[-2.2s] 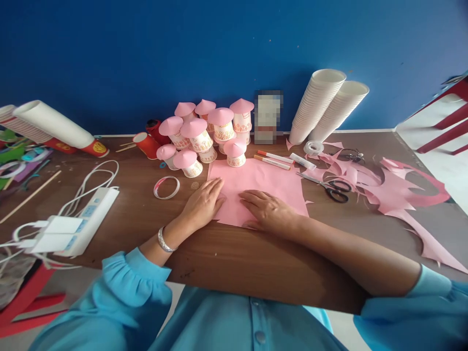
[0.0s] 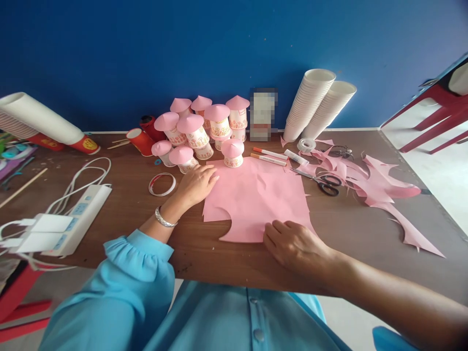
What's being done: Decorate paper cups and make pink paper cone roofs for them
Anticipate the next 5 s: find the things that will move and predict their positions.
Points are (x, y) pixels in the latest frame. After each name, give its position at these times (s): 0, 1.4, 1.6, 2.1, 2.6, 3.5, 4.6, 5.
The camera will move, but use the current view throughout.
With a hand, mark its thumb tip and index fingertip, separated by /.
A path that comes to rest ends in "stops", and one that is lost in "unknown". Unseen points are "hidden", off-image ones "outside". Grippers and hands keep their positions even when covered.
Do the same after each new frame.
pink paper sheet with curved cutout: (263, 209) (260, 211) (256, 199) stops
thin tape ring: (162, 184) (162, 184) (162, 184) (162, 184) (162, 184) (217, 189) (243, 214) (242, 214)
left hand: (217, 176)/(218, 171) (229, 204)/(234, 194) (236, 220)/(242, 196) (229, 219)/(238, 197) (199, 198)/(203, 187) (222, 200)/(221, 175) (240, 237)/(251, 193) (227, 216)/(236, 190)
right hand: (274, 237)/(274, 246) (258, 246)/(264, 243) (247, 228)/(241, 204) (251, 221)/(244, 198) (247, 216)/(238, 197) (267, 210)/(260, 188) (268, 203)/(263, 185) (262, 216)/(255, 205)

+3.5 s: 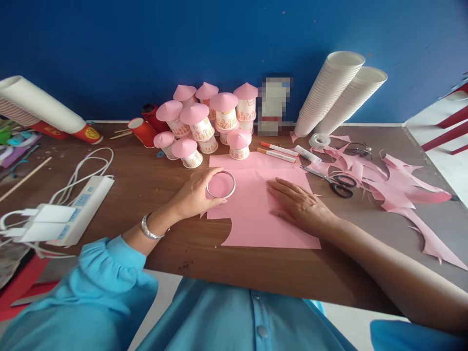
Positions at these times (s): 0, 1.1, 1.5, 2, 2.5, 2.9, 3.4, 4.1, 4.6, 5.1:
thin tape ring: (221, 185) (248, 212) (247, 212) (245, 215) stops
left hand: (226, 197)/(226, 170) (243, 236)/(257, 191) (231, 214)/(241, 187) (227, 196)/(232, 185) (224, 190)/(232, 185) (223, 190)/(230, 185) (224, 193)/(232, 186) (226, 195)/(232, 189) stops
right hand: (273, 210)/(267, 185) (274, 202)/(270, 183) (268, 215)/(261, 203) (258, 225)/(252, 224) (257, 227)/(254, 226) (255, 229)/(252, 229) (261, 222)/(257, 224) (261, 222)/(257, 224) (261, 221)/(258, 223) (267, 212)/(263, 213)

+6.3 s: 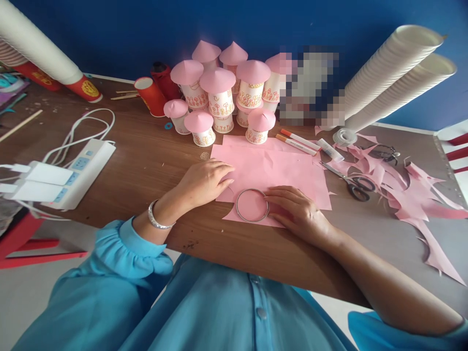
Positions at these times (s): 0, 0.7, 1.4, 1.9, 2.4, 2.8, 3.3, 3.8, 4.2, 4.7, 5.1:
white marker pen: (297, 145) (297, 145) (297, 145) (297, 145) (296, 142) (310, 147) (287, 179) (293, 165) (288, 168) (283, 170) (278, 171)
small orange marker cap: (281, 137) (281, 137) (281, 137) (281, 137) (282, 136) (288, 138) (254, 180) (240, 158) stops
left hand: (230, 179)/(234, 170) (245, 197)/(252, 186) (258, 263)/(274, 205) (258, 256)/(275, 205) (271, 234)/(276, 201) (230, 178)/(241, 160) (260, 185)/(256, 179) (238, 160)/(233, 161) (251, 218)/(263, 209) (261, 264)/(271, 208) (259, 270)/(271, 209)
right hand: (270, 210)/(264, 198) (296, 190)/(289, 182) (294, 192)/(287, 185) (309, 185)/(300, 180) (314, 149)/(307, 154) (323, 157)/(323, 155) (296, 178)/(288, 173) (309, 156)/(300, 161) (300, 160)/(293, 164) (293, 163)/(288, 167) (288, 161)/(284, 168)

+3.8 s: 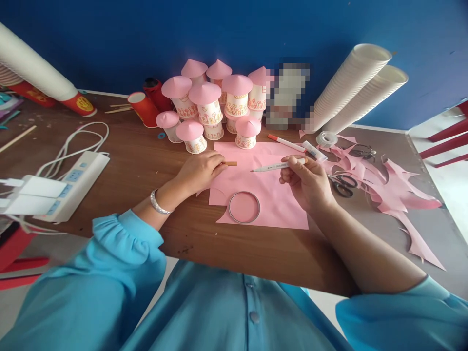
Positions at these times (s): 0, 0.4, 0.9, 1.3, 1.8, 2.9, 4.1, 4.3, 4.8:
white marker pen: (276, 167) (273, 170) (269, 172) (264, 172) (230, 174) (243, 173) (284, 202) (287, 213) (280, 233)
left hand: (228, 165)/(224, 166) (242, 219)/(253, 210) (255, 265)/(261, 209) (254, 270)/(261, 210) (257, 269)/(262, 209) (255, 267)/(261, 209) (252, 262)/(264, 206) stops
right hand: (290, 157)/(283, 162) (283, 162)/(278, 166) (277, 165)/(274, 169) (272, 163)/(270, 170) (220, 167)/(231, 173) (235, 165)/(247, 172) (284, 200)/(280, 202) (286, 213)/(282, 214) (277, 239)/(275, 235)

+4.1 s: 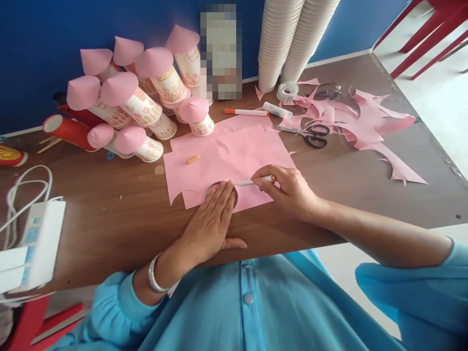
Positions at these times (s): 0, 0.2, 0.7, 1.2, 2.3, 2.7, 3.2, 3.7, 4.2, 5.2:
white marker pen: (254, 181) (260, 192) (257, 216) (251, 226) (249, 232) (261, 145) (208, 181) (209, 184) (219, 190) (177, 215)
left hand: (247, 247)/(239, 192) (248, 246)/(240, 191) (249, 249)/(239, 191) (250, 254)/(238, 191) (249, 254)/(237, 191) (248, 254)/(239, 192) (249, 252)/(236, 192) (245, 246)/(237, 197) (206, 184)/(215, 176) (183, 212)/(183, 211)
right hand: (255, 179)/(253, 182) (260, 192)/(257, 194) (257, 222)/(254, 218) (256, 235)/(249, 236) (254, 242)/(248, 241) (262, 187)/(254, 155) (228, 215)/(203, 188) (228, 215)/(204, 190) (230, 215)/(202, 188) (236, 211)/(208, 181)

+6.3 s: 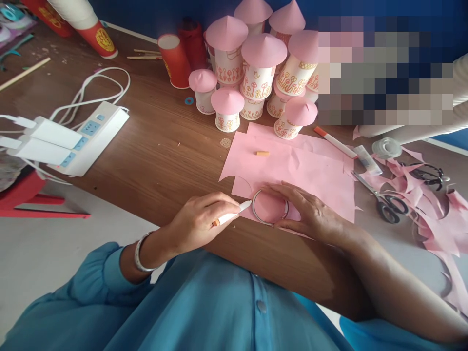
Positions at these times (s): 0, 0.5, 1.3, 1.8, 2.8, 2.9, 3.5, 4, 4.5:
white marker pen: (231, 214) (235, 227) (246, 243) (252, 250) (266, 258) (268, 259) (217, 189) (252, 142) (251, 136)
left hand: (233, 213)/(240, 213) (232, 223)/(242, 227) (241, 251)/(250, 239) (252, 267)/(256, 246) (269, 279)/(270, 254) (271, 282)/(272, 255) (244, 214)/(242, 186) (256, 139)/(241, 139) (255, 134)/(241, 136)
right hand: (275, 224)/(270, 184) (274, 225)/(268, 186) (273, 225)/(267, 186) (273, 225)/(265, 187) (273, 226)/(266, 188) (273, 226)/(265, 188) (274, 224)/(265, 187) (271, 223)/(261, 189) (272, 234)/(260, 195)

